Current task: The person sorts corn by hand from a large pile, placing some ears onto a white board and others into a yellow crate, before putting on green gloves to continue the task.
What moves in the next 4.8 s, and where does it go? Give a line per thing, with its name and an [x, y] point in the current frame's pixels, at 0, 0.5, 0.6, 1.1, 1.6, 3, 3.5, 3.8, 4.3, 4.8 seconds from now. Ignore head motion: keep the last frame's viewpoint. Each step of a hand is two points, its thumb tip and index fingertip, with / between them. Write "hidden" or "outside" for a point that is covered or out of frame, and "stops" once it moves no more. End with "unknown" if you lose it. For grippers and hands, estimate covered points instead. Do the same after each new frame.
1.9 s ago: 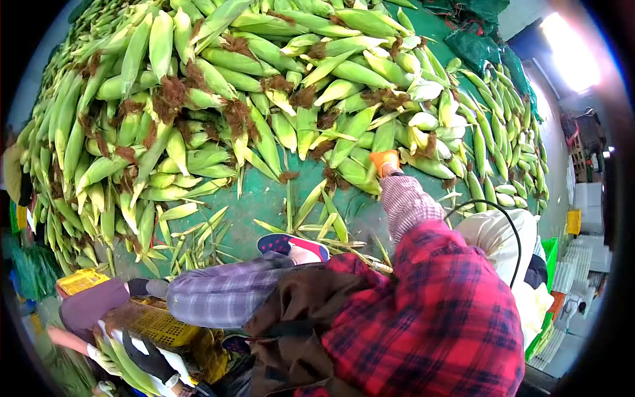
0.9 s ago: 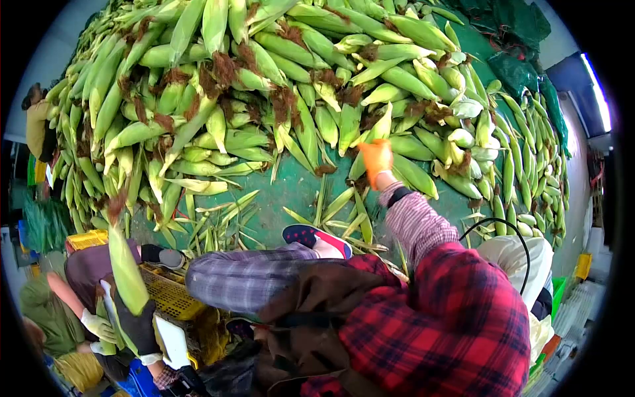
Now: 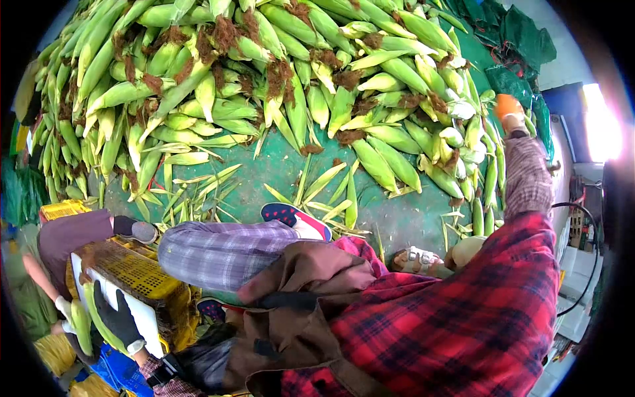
ear of corn in green husk: [375, 166] [360, 168] [367, 164] hidden hidden hidden hidden hidden hidden hidden
ear of corn in green husk: [397, 164] [397, 164] [397, 164] [397, 164] [350, 160] [304, 105] [131, 186] [152, 271] [102, 252] [87, 281]
left hand: [115, 293]/[96, 282] [128, 282]/[109, 269] [125, 280]/[106, 267] [129, 261]/[113, 245] [136, 268]/[120, 253] [191, 180]/[182, 157] [170, 228]/[138, 184] [168, 266]/[142, 214] [130, 275]/[100, 237] [107, 277]/[86, 260]
right hand: [495, 108]/[497, 108] [359, 188]/[375, 184] [375, 185]/[389, 176] [478, 152]/[480, 150] [357, 174]/[364, 157] [315, 124]/[293, 118] [170, 168]/[162, 178] [137, 161]/[144, 178] [336, 138]/[324, 148] [453, 144]/[438, 141]

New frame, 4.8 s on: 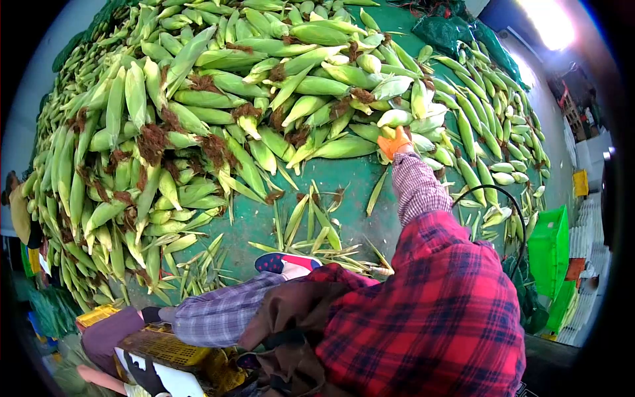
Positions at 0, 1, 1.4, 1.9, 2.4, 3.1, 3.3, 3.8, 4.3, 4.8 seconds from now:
ear of corn in green husk: [127, 363] [127, 396] [127, 396] [127, 396] hidden hidden hidden hidden hidden hidden
ear of corn in green husk: [375, 134] [219, 215] [149, 276] outside stops
trimmed green ear of corn: hidden hidden hidden hidden outside [296, 383] [331, 358] [283, 394] outside outside
trimmed pale ear of corn: hidden hidden hidden hidden [303, 392] [303, 392] [307, 378] outside outside outside
left hand: [145, 356]/[124, 347] [195, 271]/[186, 246] [164, 314]/[131, 295] outside outside [309, 387]/[302, 392] [333, 374]/[318, 375] outside outside [233, 290]/[234, 289]
right hand: [400, 125]/[386, 129] [253, 269]/[247, 276] [239, 225]/[238, 228] [236, 218]/[235, 221] [174, 316]/[174, 312] [183, 345]/[184, 339] [181, 345]/[183, 340] [172, 345]/[172, 340] [153, 290]/[151, 285] [259, 238]/[261, 239]

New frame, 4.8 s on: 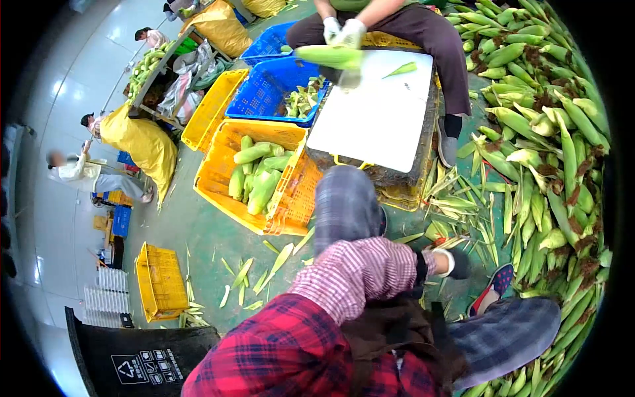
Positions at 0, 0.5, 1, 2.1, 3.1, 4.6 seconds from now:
ear of corn in green husk: hidden hidden hidden [566, 191] [390, 82] [390, 82]
ear of corn in green husk: hidden hidden hidden hidden [584, 291] [434, 98]
ear of corn in green husk: hidden hidden hidden hidden [566, 130] [568, 160]
left hand: [469, 283]/[466, 278] [454, 316]/[449, 313] [472, 304]/[466, 300] [578, 192]/[604, 185] [509, 113]/[525, 88] [461, 114]/[465, 79]
right hand: [486, 326]/[482, 322] [490, 348]/[484, 350] [504, 335]/[498, 340] unknown

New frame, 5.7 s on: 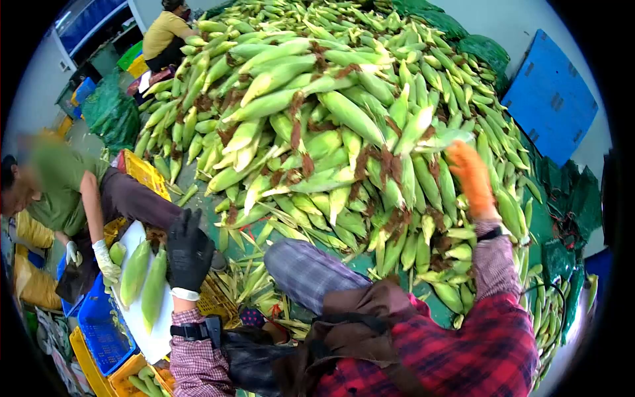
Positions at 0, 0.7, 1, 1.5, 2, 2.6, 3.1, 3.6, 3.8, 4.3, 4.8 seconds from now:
ear of corn in green husk: hidden [299, 184] [210, 259] [148, 299] [152, 285] [153, 291] stops
green and black work glove: hidden hidden hidden hidden hidden hidden hidden hidden [325, 356] [246, 277] [234, 274]
left hand: [207, 243]/[198, 212] [216, 247]/[207, 214] [202, 277]/[197, 243] [146, 315]/[132, 296] [146, 300]/[138, 288] [302, 371]/[296, 359] [288, 347]/[280, 341] [321, 343]/[321, 328] [327, 355]/[325, 338] [234, 307]/[239, 284] [225, 288]/[218, 274]
right hand: [470, 155]/[461, 143] [326, 223]/[328, 208] [245, 274]/[234, 245] [256, 236]/[251, 230] [293, 348]/[290, 342] [308, 336]/[306, 332] [332, 347]/[328, 346] [333, 343]/[330, 339] [316, 350]/[319, 342] [264, 267]/[255, 269] [258, 276]/[255, 248]

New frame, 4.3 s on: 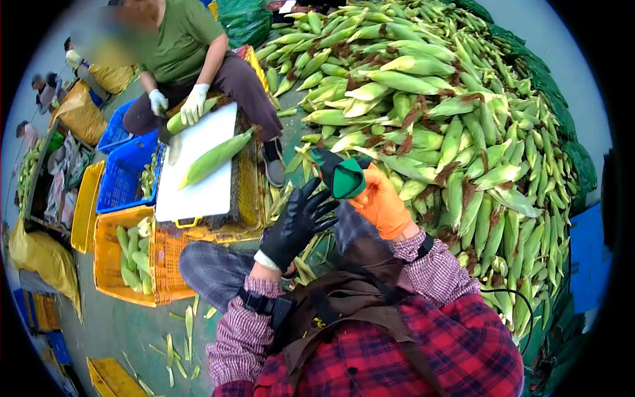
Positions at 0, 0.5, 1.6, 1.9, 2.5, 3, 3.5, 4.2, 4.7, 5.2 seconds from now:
green and black work glove: [340, 173] [316, 175] [317, 192] [300, 208] [296, 225] [307, 204] [289, 201] [270, 232] [290, 226] [292, 226]
left hand: [304, 195]/[319, 182] [301, 181]/[302, 167] [301, 187]/[296, 186] [299, 209]/[299, 208] [299, 220]/[299, 219] [308, 230]/[305, 223] [291, 220]/[290, 214] [303, 242]/[295, 233] [315, 245]/[306, 234] [322, 246]/[315, 237]
right hand: [360, 173]/[352, 171] [343, 183]/[352, 162] [317, 182]/[318, 171] [312, 199]/[311, 187] [313, 233]/[311, 224] [324, 220]/[326, 223] [308, 204]/[308, 208] [279, 236]/[264, 230] [287, 235]/[269, 225] [284, 238]/[266, 230]

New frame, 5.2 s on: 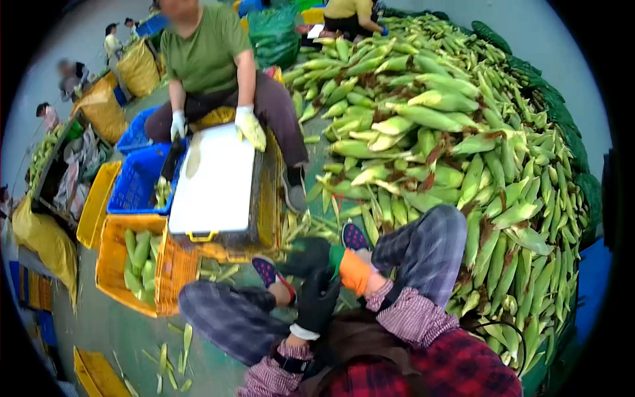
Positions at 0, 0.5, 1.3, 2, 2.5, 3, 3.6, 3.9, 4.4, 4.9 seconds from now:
green and black work glove: [311, 258] [314, 251] [314, 239] [314, 257] [312, 242] [298, 256] [301, 280] [310, 277] hidden hidden
left hand: [340, 281]/[333, 271] [283, 247]/[277, 229] [337, 257]/[329, 242] [340, 277]/[337, 269] [337, 275]/[330, 269] [331, 292]/[322, 289] [358, 312]/[347, 314] [353, 316]/[346, 315] [252, 203]/[252, 204] [186, 180]/[183, 180]
right hand: [301, 269]/[283, 259] [293, 257]/[277, 244] [316, 260]/[311, 254] [311, 256]/[296, 244] [310, 232]/[292, 218] [295, 232]/[264, 243] [289, 283]/[276, 284] [293, 283]/[283, 280] [304, 280]/[301, 276] [291, 261]/[291, 261]

